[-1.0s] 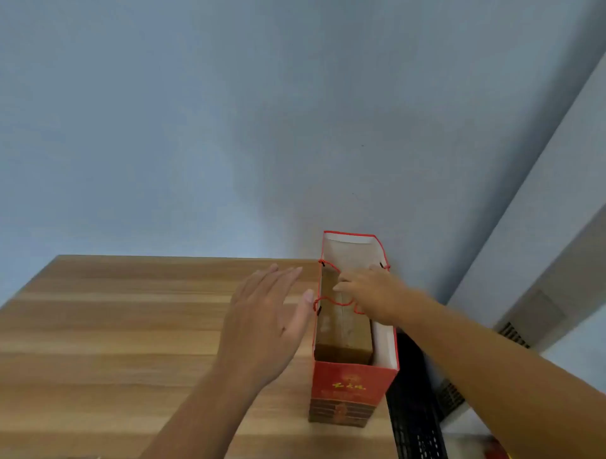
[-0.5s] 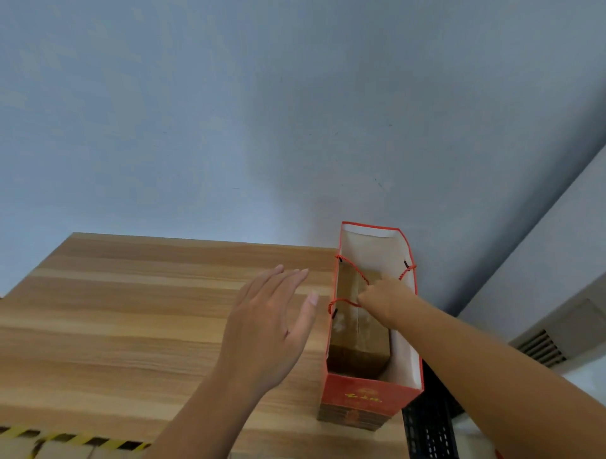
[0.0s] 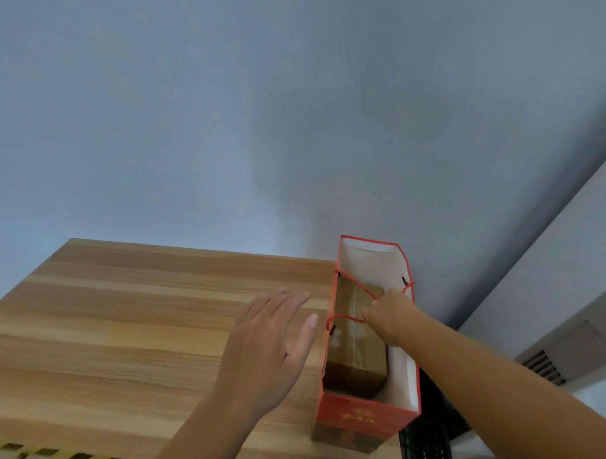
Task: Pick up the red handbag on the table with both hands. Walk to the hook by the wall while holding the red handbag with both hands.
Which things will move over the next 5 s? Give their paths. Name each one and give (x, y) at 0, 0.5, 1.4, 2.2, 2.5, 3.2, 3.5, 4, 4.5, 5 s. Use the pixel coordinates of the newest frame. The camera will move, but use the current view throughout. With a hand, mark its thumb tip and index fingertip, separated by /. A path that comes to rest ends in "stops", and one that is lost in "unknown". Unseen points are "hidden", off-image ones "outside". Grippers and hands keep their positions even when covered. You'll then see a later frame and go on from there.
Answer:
red paper gift bag with rope handles: (367, 348) (354, 350) (166, 410) outside outside outside outside outside outside outside
left hand: (313, 320)/(310, 300) (346, 309)/(337, 278) (193, 392)/(179, 401) outside outside outside outside outside outside outside
right hand: (391, 322)/(387, 321) (367, 266)/(360, 284) (232, 352)/(227, 344) outside outside outside outside outside outside outside

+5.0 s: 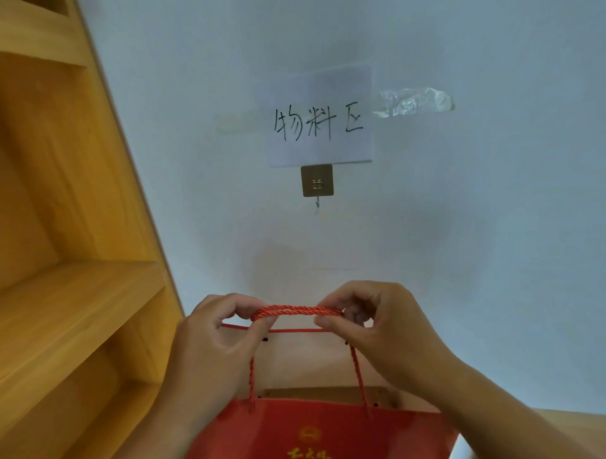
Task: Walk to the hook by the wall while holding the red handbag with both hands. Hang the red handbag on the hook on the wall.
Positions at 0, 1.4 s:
red paper gift bag with rope handles: (311, 407) (306, 257)
left hand: (267, 321)/(267, 320) (297, 200)/(293, 204)
right hand: (319, 319)/(320, 315) (321, 194)/(322, 197)

